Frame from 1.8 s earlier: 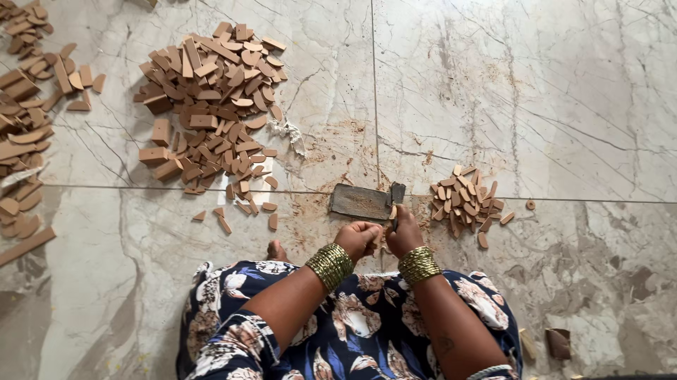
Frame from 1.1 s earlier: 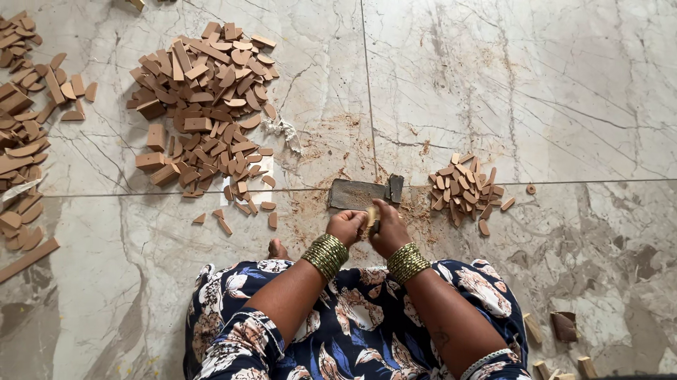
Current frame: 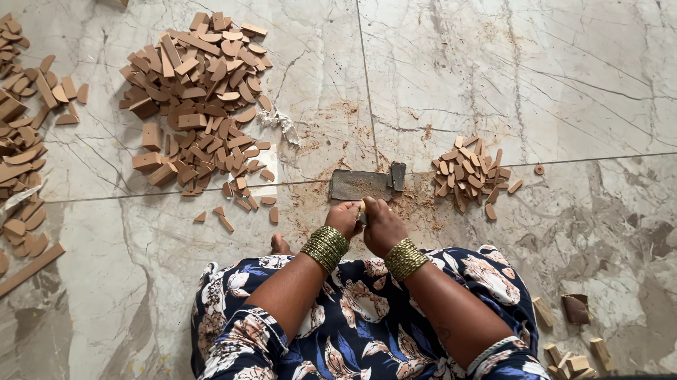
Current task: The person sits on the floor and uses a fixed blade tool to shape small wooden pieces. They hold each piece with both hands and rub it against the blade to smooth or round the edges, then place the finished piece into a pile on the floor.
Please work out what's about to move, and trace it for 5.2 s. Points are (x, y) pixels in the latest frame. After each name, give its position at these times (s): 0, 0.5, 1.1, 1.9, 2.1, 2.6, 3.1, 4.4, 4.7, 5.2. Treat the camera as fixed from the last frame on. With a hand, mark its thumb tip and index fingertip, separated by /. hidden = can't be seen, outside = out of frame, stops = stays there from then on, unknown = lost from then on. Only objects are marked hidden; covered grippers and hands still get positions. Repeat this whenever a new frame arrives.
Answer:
small wooden sanding block wrapped in dark sandpaper: (363, 212) (359, 215) (366, 211) (368, 216) (378, 204) (377, 208) (375, 212) (366, 212) (368, 202) (357, 209)
small flat rounded wooden piece: (358, 209) (354, 213) (361, 218) (361, 218) (359, 216) (367, 220) (367, 221) (361, 218) (358, 215) (348, 208)
left hand: (358, 202)/(365, 204) (353, 204)/(359, 209) (364, 210)/(369, 205) (362, 214)/(367, 211) (357, 211)/(360, 212) (363, 212)/(366, 216) (365, 213)/(368, 217) (364, 215)/(368, 214) (358, 212)/(361, 213) (349, 204)/(354, 208)
right hand: (371, 218)/(365, 199) (368, 220)/(366, 204) (373, 218)/(372, 199) (378, 216)/(372, 198) (384, 219)/(384, 192) (385, 219)/(382, 194) (383, 219)/(381, 195) (371, 215)/(371, 197) (374, 218)/(378, 190) (366, 220)/(352, 195)

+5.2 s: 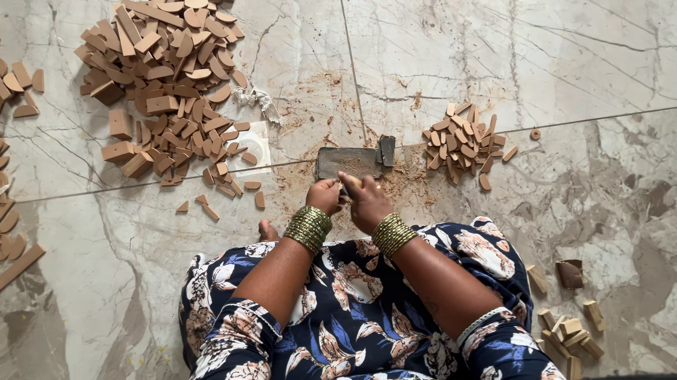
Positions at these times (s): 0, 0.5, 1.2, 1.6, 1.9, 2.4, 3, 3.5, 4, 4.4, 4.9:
small wooden sanding block wrapped in dark sandpaper: (348, 186) (349, 174) (351, 179) (370, 173) (344, 189) (357, 176) (353, 180) (356, 178) (459, 138) (345, 181) (300, 206)
small flat rounded wooden piece: (340, 185) (343, 182) (342, 182) (352, 184) (337, 183) (347, 185) (344, 185) (346, 180) (449, 135) hidden hidden
small flat half-round wooden piece: (259, 199) (259, 199) (259, 199) (259, 199) (259, 199) (259, 199) (259, 199) (259, 199) (259, 199) (259, 199) (324, 202)
left hand: (340, 181)/(346, 184) (344, 180)/(348, 184) (340, 179)/(344, 185) (346, 182)/(351, 188) (336, 179)/(343, 185) (342, 187)/(342, 184) (340, 180)/(345, 179) (343, 177)/(347, 177) (362, 187)/(362, 176) (394, 191)/(386, 175) (409, 178)/(409, 166)
right hand: (358, 196)/(342, 172) (364, 188)/(350, 164) (361, 188)/(349, 164) (376, 193)/(371, 154) (352, 195)/(339, 171) (359, 183)/(355, 157) (359, 185)/(353, 160) (350, 183)/(353, 172) (449, 140)/(462, 125) (347, 185)/(339, 167) (300, 204)/(296, 198)

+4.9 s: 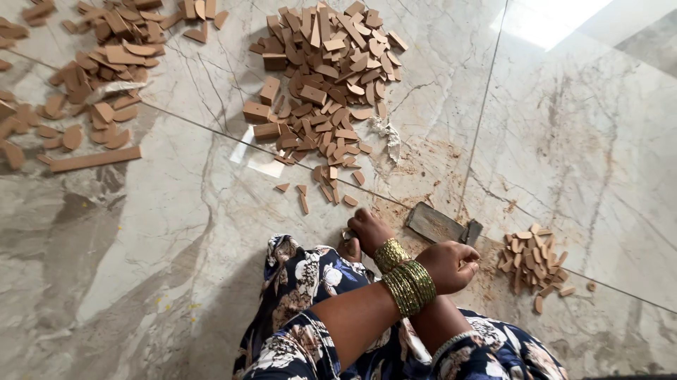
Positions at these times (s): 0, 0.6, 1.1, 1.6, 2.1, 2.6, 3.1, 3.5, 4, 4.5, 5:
small wooden sanding block wrapped in dark sandpaper: (348, 233) (481, 289) (404, 268) (402, 265) (405, 259) (412, 259) (412, 261) (432, 256) (426, 257) (429, 262) (427, 263)
small flat half-round wooden piece: (402, 248) (469, 289) (414, 266) (409, 261) (401, 256) (411, 256) (418, 258) (417, 253) (422, 255) (423, 265) (421, 256)
left hand: (475, 266)/(474, 255) (462, 289)/(462, 286) (403, 277)/(403, 269) (403, 264)/(400, 266) (396, 256)/(397, 264) (403, 259)/(406, 265) (408, 266)/(404, 267) (406, 257)/(407, 254) (406, 253)/(408, 243) (409, 255)/(406, 257) (405, 246)/(401, 247)
right hand: (350, 233)/(348, 225) (467, 290)/(462, 283) (402, 277)/(408, 252) (406, 272)/(406, 244) (410, 268)/(410, 242) (419, 268)/(417, 243) (412, 271)/(415, 246) (425, 264)/(438, 238) (421, 267)/(438, 241) (425, 271)/(447, 241) (424, 273)/(443, 242)

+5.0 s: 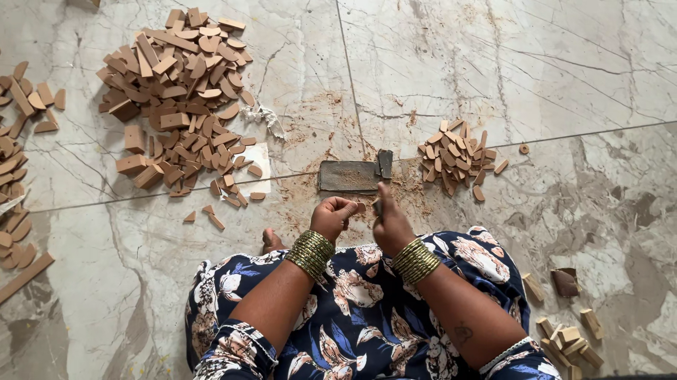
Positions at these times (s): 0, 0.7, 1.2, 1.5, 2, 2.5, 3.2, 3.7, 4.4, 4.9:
small wooden sanding block wrapped in dark sandpaper: (378, 208) (359, 219) (363, 214) (381, 207) (361, 229) (377, 207) (358, 216) (369, 205) (374, 211) (374, 212)
small flat half-round wooden piece: (360, 207) (353, 213) (358, 213) (374, 213) (359, 204) (368, 216) (353, 215) (358, 216) (364, 221) (363, 214)
left hand: (354, 203)/(351, 206) (353, 207)/(357, 203) (358, 210)/(360, 208) (366, 213)/(369, 210) (349, 202)/(353, 199) (367, 218)/(368, 224) (352, 214)/(358, 208) (356, 210)/(366, 208) (360, 216)/(368, 213) (357, 210)/(366, 208)
right hand: (380, 218)/(381, 182) (367, 220)/(360, 191) (375, 220)/(366, 190) (384, 217)/(379, 187) (370, 236)/(358, 222) (376, 214)/(374, 182) (368, 221)/(357, 198) (376, 216)/(367, 186) (382, 220)/(365, 198) (383, 221)/(368, 196)

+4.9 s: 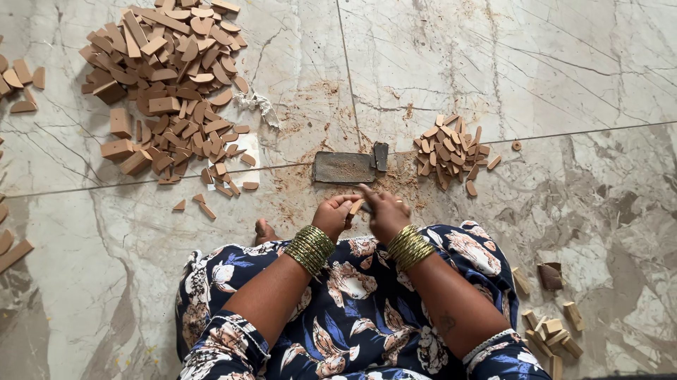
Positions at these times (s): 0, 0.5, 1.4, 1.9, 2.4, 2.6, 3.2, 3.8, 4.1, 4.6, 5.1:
small wooden sanding block wrapped in dark sandpaper: (367, 205) (388, 197) (341, 199) (307, 200) (440, 190) (401, 200) (357, 208) (353, 211) (381, 189) (360, 203) (351, 208)
small flat half-round wooden piece: (355, 207) (365, 193) hidden hidden hidden hidden hidden hidden hidden hidden hidden
small flat curved wooden piece: (250, 186) (250, 186) (250, 186) (325, 190) (398, 194) (376, 194) (350, 201) (357, 205) (361, 207) (354, 205) (348, 206)
left hand: (349, 203)/(358, 201) (364, 203)/(361, 180) (408, 188)/(410, 179) (416, 176)/(420, 172) (412, 190)/(408, 190) (383, 197)/(386, 191) (354, 200)/(360, 210) (353, 203)/(358, 218) (357, 200)/(349, 217) (351, 199)/(358, 210) (352, 211)/(361, 210)
right hand: (376, 214)/(361, 189) (373, 202)/(370, 192) (340, 203)/(335, 191) (308, 201)/(307, 189) (421, 195)/(421, 188) (383, 207)/(381, 201) (371, 213)/(353, 185) (358, 212)/(346, 191) (386, 196)/(381, 163) (366, 200)/(351, 181) (353, 223)/(347, 187)

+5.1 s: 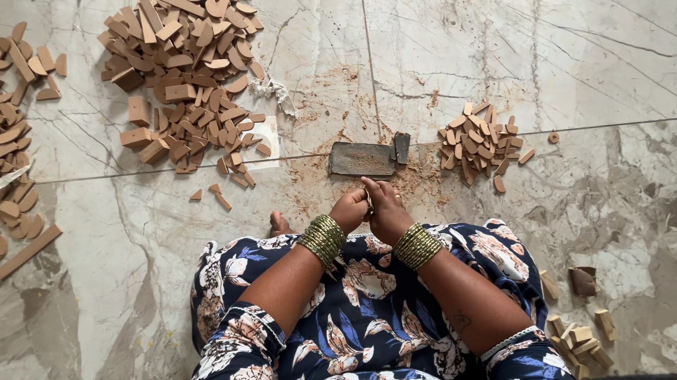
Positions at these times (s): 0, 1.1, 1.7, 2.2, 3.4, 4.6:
small wooden sanding block wrapped in dark sandpaper: (369, 199) (391, 186) (378, 183) (364, 191) stops
small flat curved wooden piece: (366, 197) (378, 203) (369, 187) (357, 187) (341, 182) (348, 196)
left hand: (370, 202)/(380, 200) (375, 203)/(380, 202) (367, 188)/(370, 187) (357, 183)/(360, 176) (346, 179)/(342, 172) (348, 183)/(350, 181)
right hand: (370, 215)/(365, 177) (394, 202)/(389, 171) (386, 194)/(378, 172) (371, 200)/(362, 178) (371, 195)/(366, 165) (373, 187)/(368, 157)

